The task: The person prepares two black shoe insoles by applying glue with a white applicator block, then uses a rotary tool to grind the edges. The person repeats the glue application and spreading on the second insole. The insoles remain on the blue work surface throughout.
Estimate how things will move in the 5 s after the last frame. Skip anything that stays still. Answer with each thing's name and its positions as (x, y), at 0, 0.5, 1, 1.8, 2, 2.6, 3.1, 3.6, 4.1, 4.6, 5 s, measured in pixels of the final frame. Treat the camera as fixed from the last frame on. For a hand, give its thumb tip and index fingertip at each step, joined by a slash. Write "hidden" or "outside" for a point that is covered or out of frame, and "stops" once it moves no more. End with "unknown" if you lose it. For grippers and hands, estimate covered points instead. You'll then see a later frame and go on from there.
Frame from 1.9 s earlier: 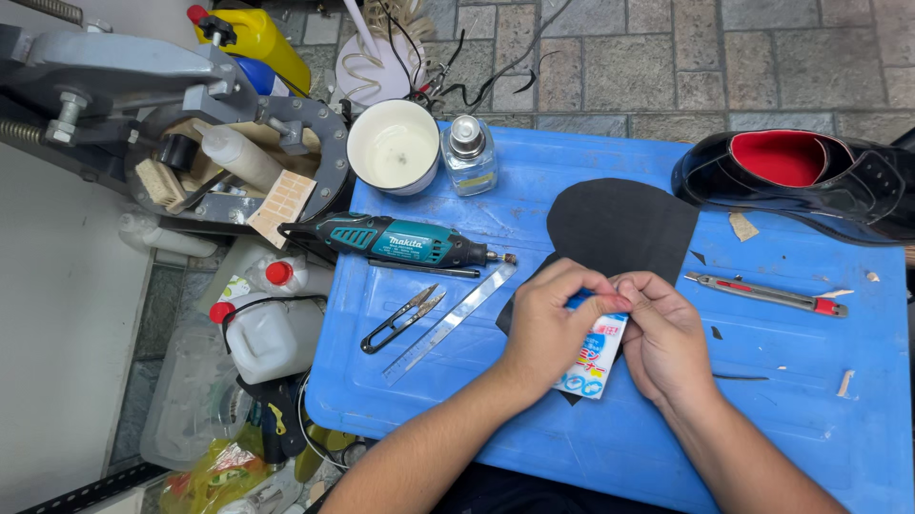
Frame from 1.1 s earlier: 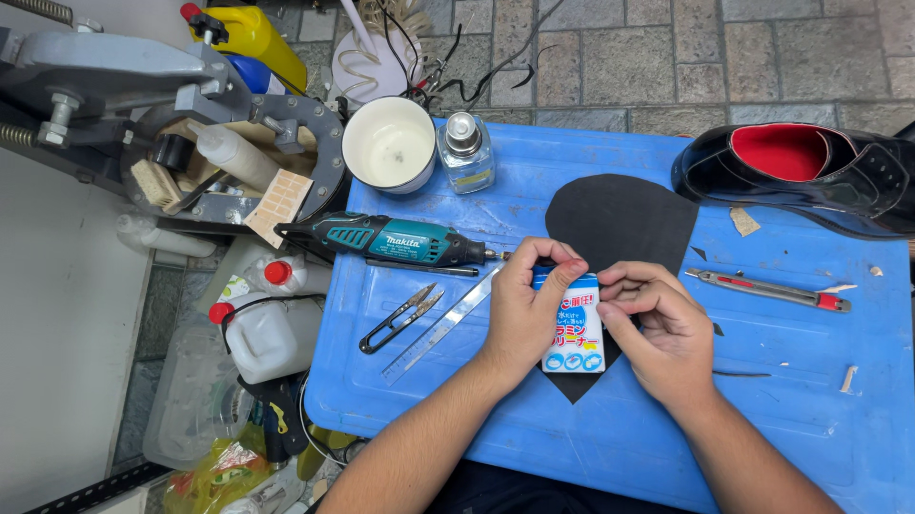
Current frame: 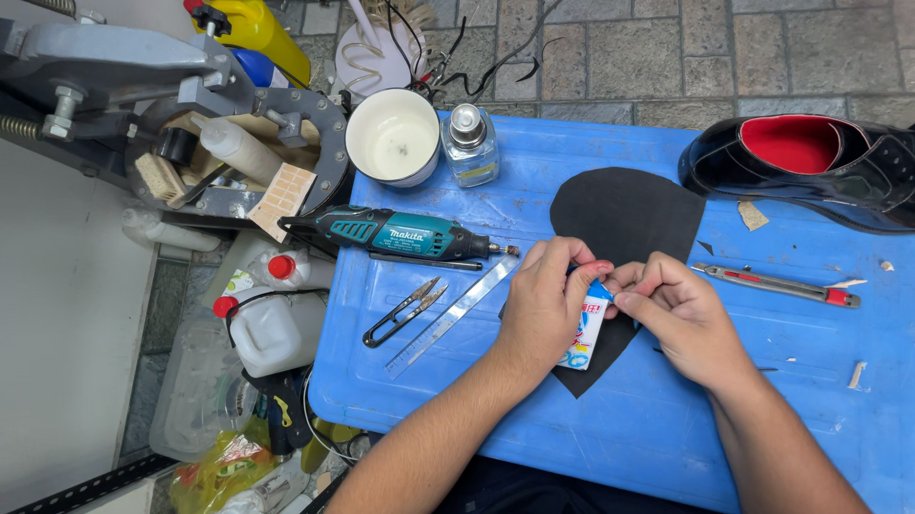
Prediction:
white sponge block: (582, 326) (578, 318) (575, 320) (571, 319) (570, 330) (571, 334) (586, 321) (613, 317) (617, 323) (621, 312) (624, 319)
printed plastic sponge wrapper: (583, 326) (579, 318) (576, 320) (571, 319) (570, 330) (571, 334) (586, 321) (613, 319) (617, 325) (620, 315) (623, 322)
left hand: (600, 265)/(586, 262) (600, 256)/(582, 253) (591, 248)/(576, 251) (577, 237)/(578, 238) (584, 245)/(594, 248) (590, 291)/(592, 276) (581, 263)/(593, 249) (611, 279)/(591, 269) (611, 277)/(605, 270) (608, 273)/(598, 268) (616, 281)/(606, 271)
right hand: (623, 296)/(637, 301) (614, 296)/(627, 302) (615, 297)/(628, 300) (604, 301)/(629, 308) (603, 311)/(625, 312) (608, 307)/(626, 311) (620, 305)/(631, 300) (613, 303)/(631, 299) (619, 295)/(634, 297) (638, 280)/(644, 274) (624, 281)/(610, 267)

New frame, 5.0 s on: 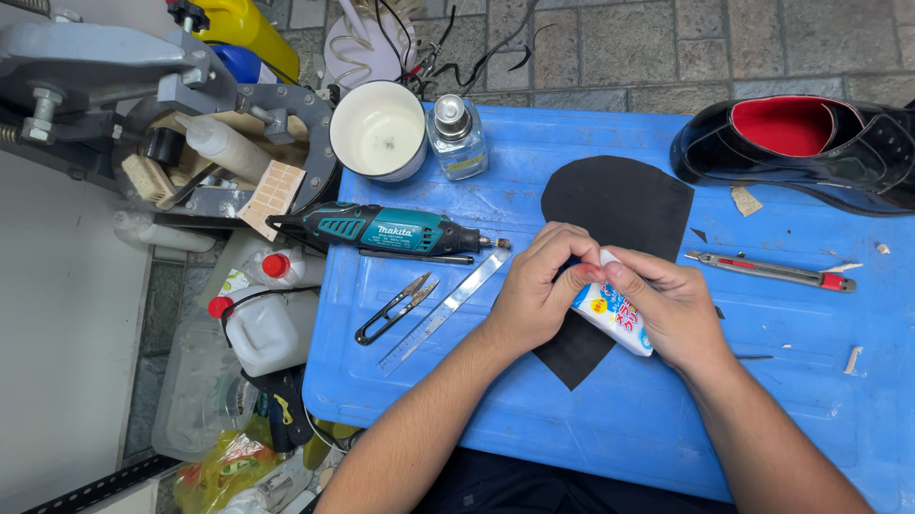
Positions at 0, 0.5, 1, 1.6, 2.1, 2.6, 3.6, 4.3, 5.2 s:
white sponge block: (615, 308) (695, 266) (640, 280) (640, 304) (607, 334) (629, 296) (647, 279) (616, 262) (596, 258)
printed plastic sponge wrapper: (613, 311) (700, 276) (628, 294) (602, 319) (609, 347) (606, 311) (192, 291) hidden hidden
red and silver utility knife: (773, 271) (773, 271) (773, 271) (773, 271) (773, 271) (773, 271) (773, 271) (773, 271) (613, 269)
left hand: (603, 271)/(593, 262) (493, 217)/(509, 227) (597, 270)/(611, 266) (604, 288)/(587, 312) (599, 284)/(591, 297) (601, 311)/(574, 267) (216, 304)/(149, 280) (603, 307)/(593, 248) (597, 299)/(579, 239)
right hand: (614, 269)/(600, 255) (710, 229)/(689, 219) (648, 263)/(641, 222) (628, 294)/(624, 256) (610, 302)/(602, 284) (652, 260)/(668, 251) (675, 243)/(710, 236) (723, 259)/(728, 232) (615, 265)/(624, 245)

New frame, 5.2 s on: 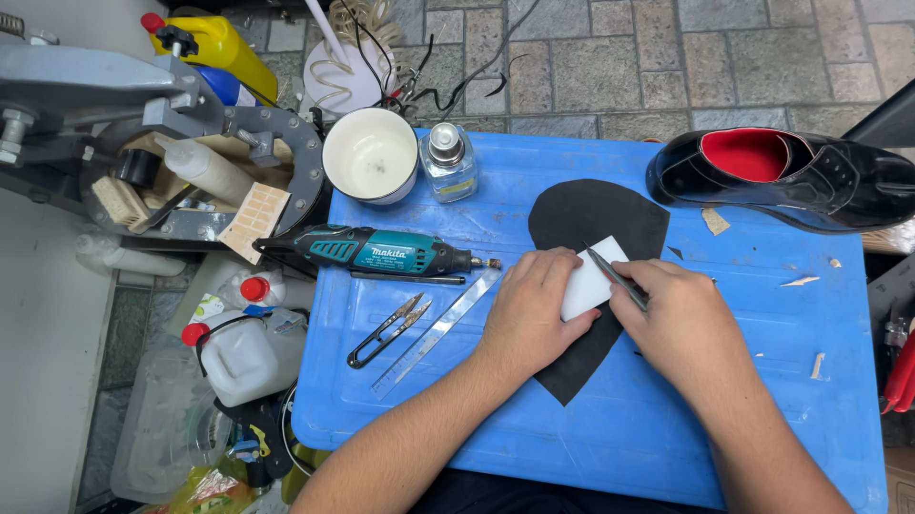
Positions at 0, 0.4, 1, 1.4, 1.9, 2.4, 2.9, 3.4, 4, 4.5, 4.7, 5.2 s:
white sponge block: (590, 278) (595, 278) (601, 277) (594, 276) (595, 274) (605, 270) (609, 278) (607, 290) (606, 284) (643, 291) (645, 288) (638, 279)
white sponge offcuts: hidden hidden hidden hidden hidden hidden hidden hidden (552, 295) (539, 296) (312, 227) (193, 163)
red and silver utility knife: (623, 283) (630, 296) (666, 329) (607, 299) (618, 325) (720, 301) (719, 328) stops
left hand: (592, 318)/(575, 261) (595, 318)/(577, 262) (586, 325)/(580, 261) (581, 320)/(559, 260) (581, 323)/(554, 266) (583, 317)/(567, 260) (601, 336)/(580, 276) (580, 305)/(569, 277) (566, 275)/(566, 254) (557, 287)/(557, 264) (335, 229)/(302, 205) (260, 178)/(232, 155)
right hand: (610, 285)/(616, 267) (623, 301)/(627, 283) (649, 337)/(655, 308) (593, 301)/(597, 281) (611, 331)/(615, 312) (713, 315)/(721, 289) (619, 293)/(631, 225) (628, 299)/(629, 243) (620, 287)/(630, 246) (661, 288)/(641, 264) (667, 280)/(653, 252) (629, 305)/(656, 252)

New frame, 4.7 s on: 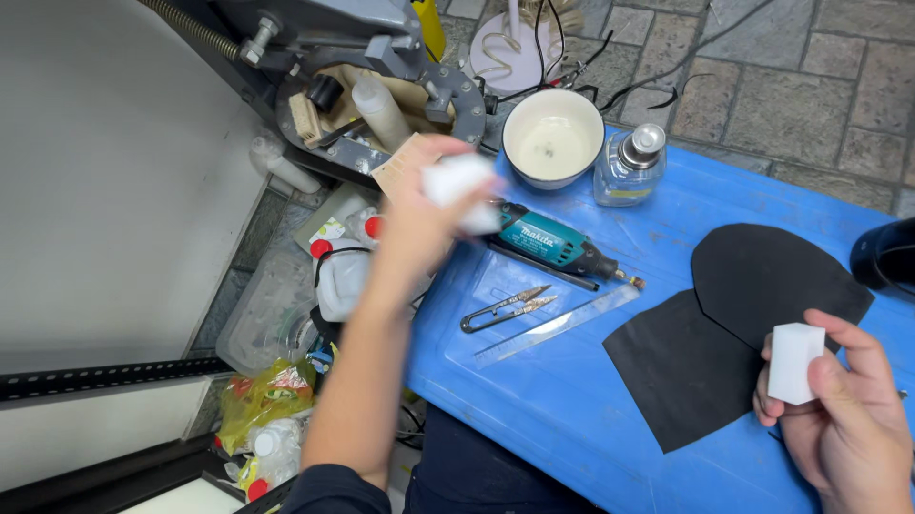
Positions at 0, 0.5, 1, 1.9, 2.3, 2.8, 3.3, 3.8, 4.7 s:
white sponge block: (795, 363) (787, 349) (783, 336) (748, 388) (759, 411) (698, 366) (647, 400) hidden hidden
white sponge offcuts: (463, 191) (354, 98) (353, 109) hidden hidden hidden hidden hidden hidden
small glue bottle with nozzle: hidden hidden hidden hidden hidden hidden (181, 17) outside outside
left hand: (485, 200)/(459, 168) (406, 127)/(389, 100) (409, 131)/(401, 94) (430, 169)/(421, 187) (420, 153)/(400, 150) (225, 62)/(183, 59) (290, 101)/(208, 87) outside outside
right hand: (826, 363)/(816, 326) (765, 373)/(819, 328) (769, 359)/(818, 325) (742, 384)/(768, 360) (730, 378)/(750, 361) (709, 394)/(725, 371) (694, 395)/(704, 369) (818, 399)/(824, 392) outside

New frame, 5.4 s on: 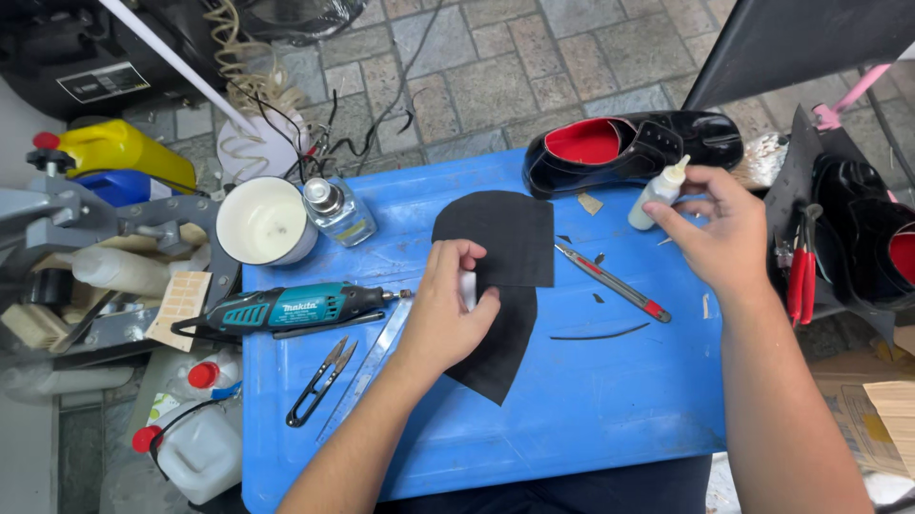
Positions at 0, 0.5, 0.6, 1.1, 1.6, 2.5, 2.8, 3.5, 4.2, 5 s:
white sponge block: (467, 290) (472, 279) (464, 278) (440, 299) (416, 320) (535, 307) (526, 297) (608, 341) (589, 335) (580, 365)
red and silver utility knife: (613, 283) (613, 283) (613, 283) (623, 283) (573, 259) (522, 240) stops
small glue bottle with nozzle: (659, 194) (678, 203) (684, 203) (673, 211) stops
black half insole: (497, 237) (497, 237) (497, 237) (518, 239) (485, 315) (465, 343) (502, 355) (511, 349) stops
left hand: (490, 289)/(479, 252) (476, 296)/(483, 256) (470, 291)/(480, 259) (498, 254)/(451, 224) (447, 312)/(442, 298) (439, 350)/(409, 327) (485, 364)/(467, 332) (498, 378)/(473, 329) (498, 377)/(473, 326) (490, 398)/(475, 338)
right hand: (655, 207)/(675, 179) (669, 218)/(696, 187) (666, 223)/(703, 181) (638, 308)/(653, 281) (601, 277)/(606, 266) (537, 316)/(534, 291) (519, 312)/(521, 275) (595, 360)/(591, 329) (578, 352)/(573, 323) (576, 389)/(566, 359)

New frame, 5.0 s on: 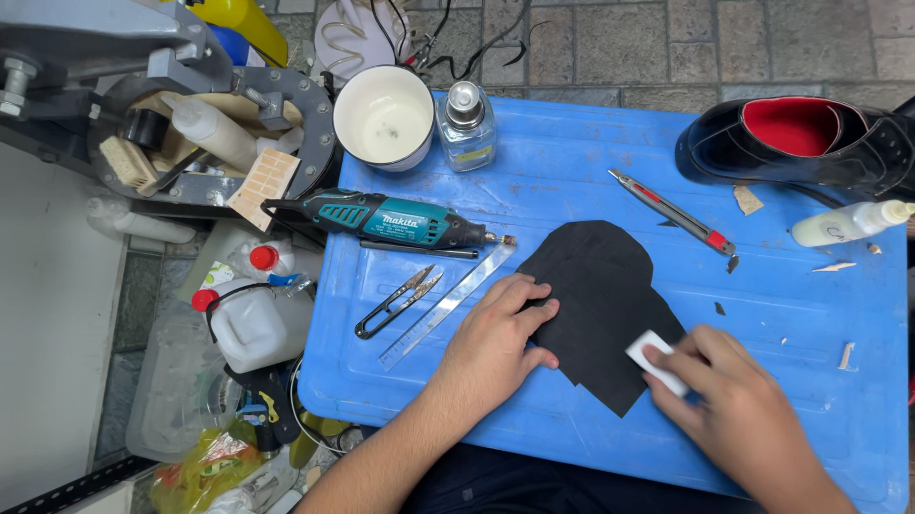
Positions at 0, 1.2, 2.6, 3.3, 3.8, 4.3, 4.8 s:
white sponge block: (658, 361) (582, 292) (587, 293) (587, 337) (594, 353) (630, 280) (779, 321)
black half insole: (603, 331) (603, 328) (611, 309) (618, 311) (624, 314) (611, 323) (615, 316)
black half insole: (599, 246) (599, 246) (590, 225) (601, 235) stops
left hand: (555, 370)/(555, 305) (547, 339)/(547, 312) (604, 395)/(557, 307) (540, 328)/(549, 290) (537, 326)/(546, 289) (534, 331)/(550, 296) (599, 338)/(559, 274)
right hand: (652, 385)/(649, 352) (574, 321)/(575, 289) (583, 324)/(579, 291) (587, 371)/(588, 340) (595, 383)/(588, 349) (639, 315)/(642, 281) (759, 339)/(788, 301)

